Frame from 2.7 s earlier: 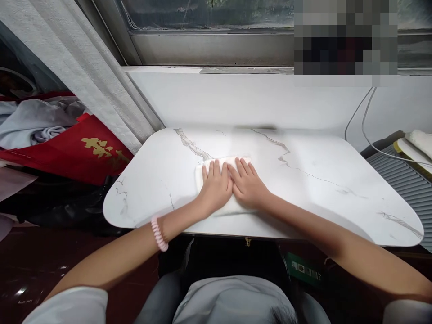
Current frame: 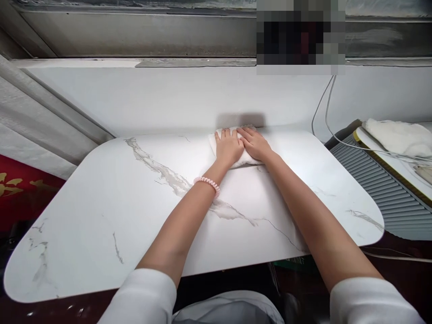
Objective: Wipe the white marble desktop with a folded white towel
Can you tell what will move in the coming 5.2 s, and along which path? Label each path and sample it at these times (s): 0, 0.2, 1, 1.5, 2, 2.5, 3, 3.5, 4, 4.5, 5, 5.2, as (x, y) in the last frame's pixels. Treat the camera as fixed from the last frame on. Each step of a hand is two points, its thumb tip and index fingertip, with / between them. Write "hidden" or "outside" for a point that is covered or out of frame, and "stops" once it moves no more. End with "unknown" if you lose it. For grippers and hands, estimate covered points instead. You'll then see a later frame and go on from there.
folded white towel: (237, 148) (242, 151) (279, 230) (281, 175) (290, 149) (305, 156) (320, 218) (278, 198) (248, 148) (243, 154) (228, 219) (219, 234)
left hand: (238, 138)/(236, 133) (241, 142)/(238, 134) (295, 229)/(288, 199) (287, 168)/(285, 154) (295, 141)/(292, 133) (311, 150)/(304, 141) (330, 216)/(321, 190) (285, 193)/(286, 175) (247, 136)/(249, 132) (243, 144)/(243, 136) (230, 207)/(231, 184) (217, 223)/(219, 197)
right hand: (242, 138)/(237, 131) (244, 142)/(240, 134) (294, 224)/(288, 196) (288, 165)/(286, 152) (297, 139)/(293, 129) (313, 149)/(310, 139) (330, 210)/(325, 187) (288, 186)/(285, 169) (254, 137)/(253, 129) (246, 145)/(245, 135) (234, 209)/(235, 185) (223, 225)/(221, 197)

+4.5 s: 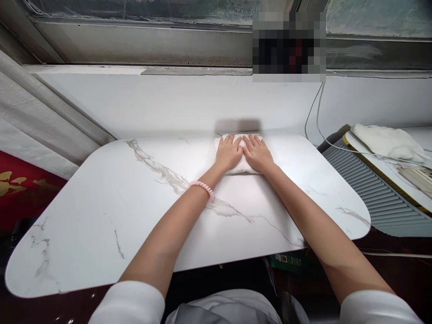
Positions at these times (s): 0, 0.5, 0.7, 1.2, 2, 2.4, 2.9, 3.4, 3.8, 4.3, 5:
folded white towel: (240, 155) (225, 216) (217, 230) (198, 202) (188, 149) (186, 154) (168, 200) (138, 216) (143, 163) (130, 152) (106, 205)
left hand: (240, 145)/(240, 138) (228, 204)/(228, 183) (215, 219)/(217, 195) (197, 190)/(200, 174) (183, 140)/(186, 132) (181, 146)/(183, 137) (159, 189)/(166, 173) (128, 207)/(137, 186) (136, 154)/(143, 144) (121, 143)/(127, 136) (98, 191)/(108, 175)
right hand: (243, 146)/(242, 137) (231, 206)/(232, 184) (221, 221)/(219, 195) (203, 192)/(201, 173) (188, 141)/(186, 131) (185, 148)/(185, 137) (162, 194)/(164, 174) (131, 211)/(133, 186) (142, 154)/(147, 143) (125, 144)/(132, 134) (98, 197)/(109, 175)

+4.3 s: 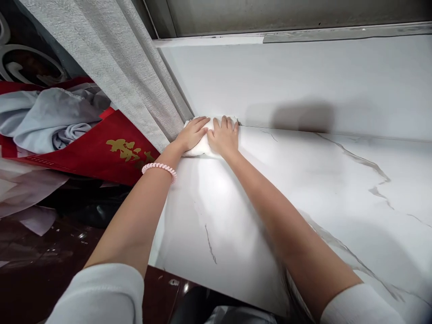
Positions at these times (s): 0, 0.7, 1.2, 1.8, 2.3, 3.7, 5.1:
folded white towel: (210, 138) (193, 190) (225, 240) (257, 154) (266, 149) (302, 182) (406, 312)
left hand: (206, 127)/(209, 120) (191, 176)/(196, 160) (217, 226)/(220, 199) (256, 143)/(257, 132) (264, 137)/(264, 127) (307, 169)/(306, 153) (427, 302)/(403, 250)
right hand: (211, 129)/(215, 119) (193, 183)/(200, 162) (224, 236)/(222, 201) (265, 140)/(259, 130) (275, 138)/(269, 126) (314, 170)/(307, 152) outside/(405, 254)

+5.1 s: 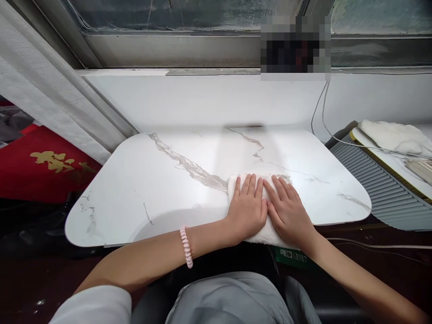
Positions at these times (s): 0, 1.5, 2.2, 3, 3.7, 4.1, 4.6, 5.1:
folded white towel: (263, 210) (266, 153) (314, 213) (298, 146) (280, 153) (267, 190) (258, 198) (242, 149)
left hand: (266, 199)/(261, 180) (266, 144)/(263, 135) (320, 202)/(313, 183) (301, 136)/(296, 129) (285, 145)/(281, 136) (273, 180)/(270, 166) (261, 189)/(260, 174) (242, 140)/(242, 132)
right hand: (268, 200)/(262, 182) (269, 146)/(265, 137) (320, 205)/(315, 181) (302, 137)/(297, 130) (287, 146)/(285, 136) (275, 181)/(272, 165) (264, 188)/(260, 172) (246, 140)/(243, 133)

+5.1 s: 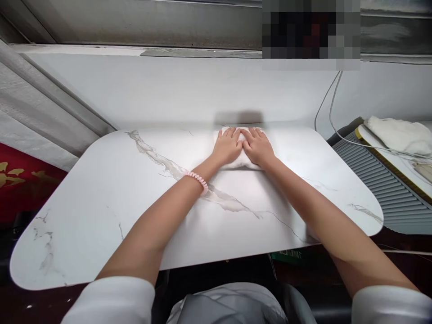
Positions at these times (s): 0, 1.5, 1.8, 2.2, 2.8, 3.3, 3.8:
folded white towel: (240, 149) (198, 210) (182, 167) (178, 144) (175, 152) (141, 227) (111, 207)
left hand: (240, 139)/(239, 130) (196, 197)/(198, 178) (176, 157)/(178, 144) (171, 134)/(174, 126) (169, 143)/(173, 134) (130, 216)/(138, 193) (102, 197)/(112, 177)
right hand: (245, 140)/(241, 130) (201, 201)/(201, 178) (182, 157)/(180, 144) (178, 135)/(177, 128) (174, 145)/(175, 133) (132, 224)/(138, 193) (103, 199)/(110, 178)

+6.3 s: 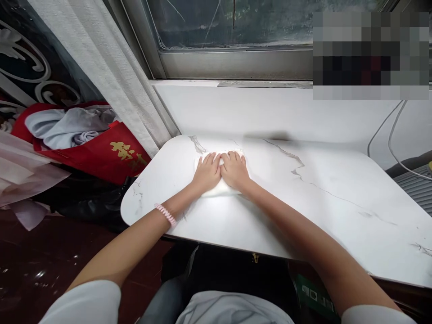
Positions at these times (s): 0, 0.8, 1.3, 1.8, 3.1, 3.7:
folded white towel: (220, 174) (233, 151) (235, 157) (245, 195) (267, 155) (281, 187)
left hand: (218, 166)/(220, 156) (233, 142)/(234, 135) (235, 150)/(235, 141) (248, 185)/(245, 171) (270, 146)/(268, 138) (288, 175)/(284, 163)
right hand: (225, 165)/(220, 159) (238, 142)/(233, 138) (241, 150)/(235, 144) (253, 186)/(248, 175) (276, 146)/(269, 140) (293, 177)/(286, 167)

